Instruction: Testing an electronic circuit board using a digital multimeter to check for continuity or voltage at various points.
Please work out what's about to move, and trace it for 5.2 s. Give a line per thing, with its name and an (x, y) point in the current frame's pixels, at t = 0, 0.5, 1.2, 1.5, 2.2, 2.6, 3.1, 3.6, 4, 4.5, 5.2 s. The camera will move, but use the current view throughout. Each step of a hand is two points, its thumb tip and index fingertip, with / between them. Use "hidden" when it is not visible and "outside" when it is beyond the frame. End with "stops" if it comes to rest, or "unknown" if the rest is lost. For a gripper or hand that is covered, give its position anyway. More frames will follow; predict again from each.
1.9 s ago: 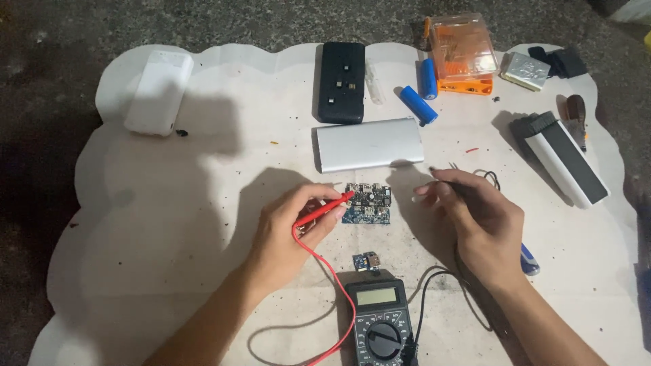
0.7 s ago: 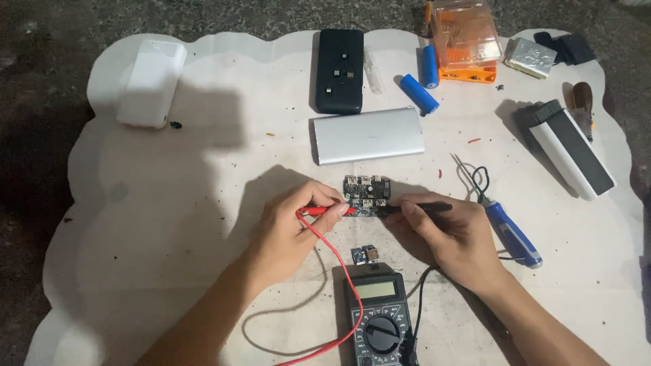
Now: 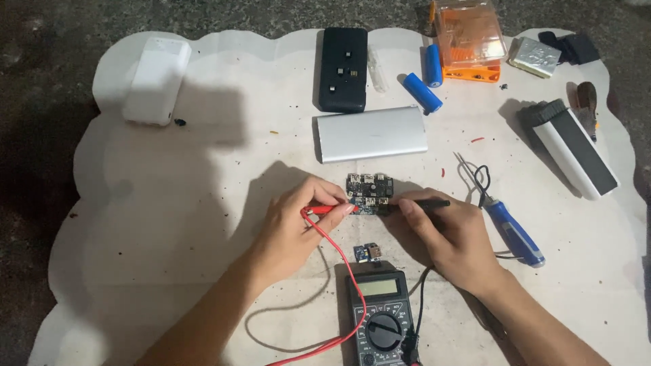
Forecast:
black multimeter probe: (418, 204) (412, 210) (420, 213) (410, 213) (406, 215) (429, 207) (413, 213) (417, 213) (426, 209) (435, 209) (413, 212)
left hand: (345, 208)/(330, 204) (341, 200)/(322, 201) (341, 201)/(323, 205) (332, 193)/(316, 199) (333, 194)/(317, 201) (338, 199)/(321, 205) (345, 204)/(330, 208) stops
right hand: (402, 201)/(395, 213) (399, 209)/(386, 205) (404, 207)/(389, 202) (396, 210)/(383, 203) (392, 213)/(379, 207) (419, 206)/(400, 197) (397, 209)/(386, 207) (398, 208)/(390, 206) (409, 203)/(398, 210) (420, 200)/(405, 199) (397, 204)/(389, 208)

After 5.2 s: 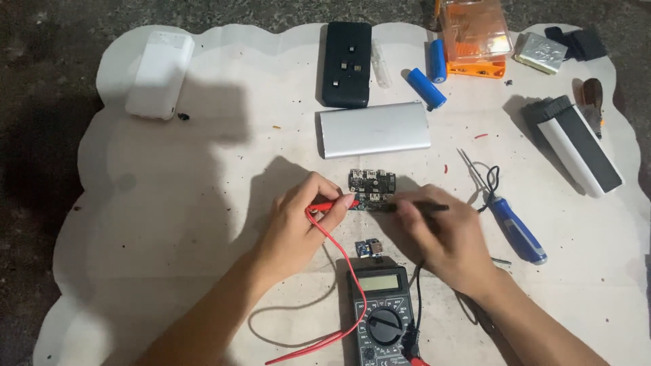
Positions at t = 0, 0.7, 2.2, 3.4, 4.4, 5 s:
black multimeter probe: (415, 207) (419, 203) (407, 201) hidden (409, 166) (401, 180)
long blue circuit board: (372, 202) (373, 203) (373, 202) (364, 203) (372, 203) (365, 216)
left hand: (349, 200)/(334, 199) (348, 199)/(333, 197) (355, 204)/(346, 201) (350, 204)/(342, 201) (353, 204)/(343, 200) (350, 215)/(341, 214)
right hand: (399, 199)/(391, 203) (402, 194)/(396, 206) (394, 196)/(388, 193) (370, 189)/(381, 199) (392, 163)/(392, 191) (385, 187)/(385, 209)

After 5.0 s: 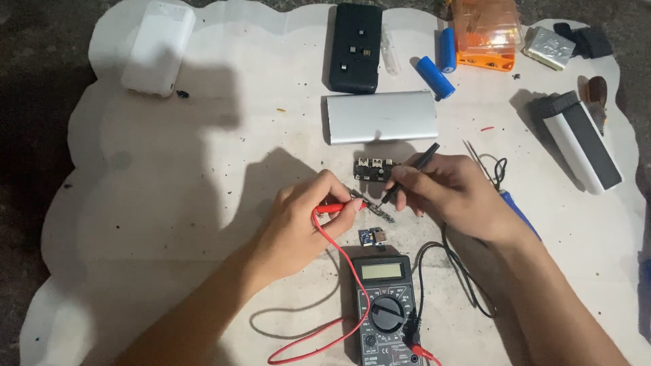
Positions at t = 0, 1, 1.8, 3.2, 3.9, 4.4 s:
red multimeter probe: (337, 207) (348, 215) (347, 212) (346, 210) stops
black multimeter probe: (411, 172) (418, 190) (418, 180) (421, 177) (426, 173) (425, 170)
left hand: (358, 205)/(349, 203) (368, 214)/(356, 209) (365, 210)/(355, 207) (363, 208)/(357, 208) stops
right hand: (395, 178)/(392, 200) (395, 191)/(399, 208) (399, 181)/(392, 200) (409, 178)/(399, 194) (414, 175)/(402, 186) (415, 176)/(401, 189)

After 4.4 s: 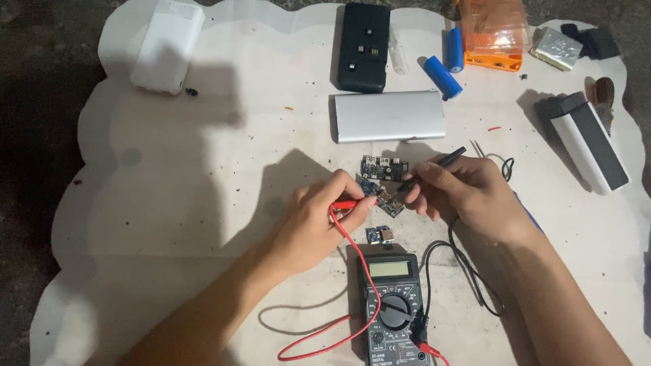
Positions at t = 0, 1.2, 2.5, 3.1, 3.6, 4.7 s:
red multimeter probe: (351, 204) (351, 199) (343, 193) stops
black multimeter probe: (431, 170) (431, 174) (433, 176) (437, 174) (438, 177) (450, 207)
left hand: (370, 202)/(362, 201) (370, 197)/(360, 197) (364, 188)/(352, 189) (363, 191)/(351, 195) (362, 190)/(350, 193) (358, 194)/(349, 198)
right hand: (421, 175)/(407, 189) (418, 175)/(405, 192) (414, 182)/(410, 197) (422, 175)/(417, 190) (420, 177)/(412, 188) (433, 214)/(423, 202)

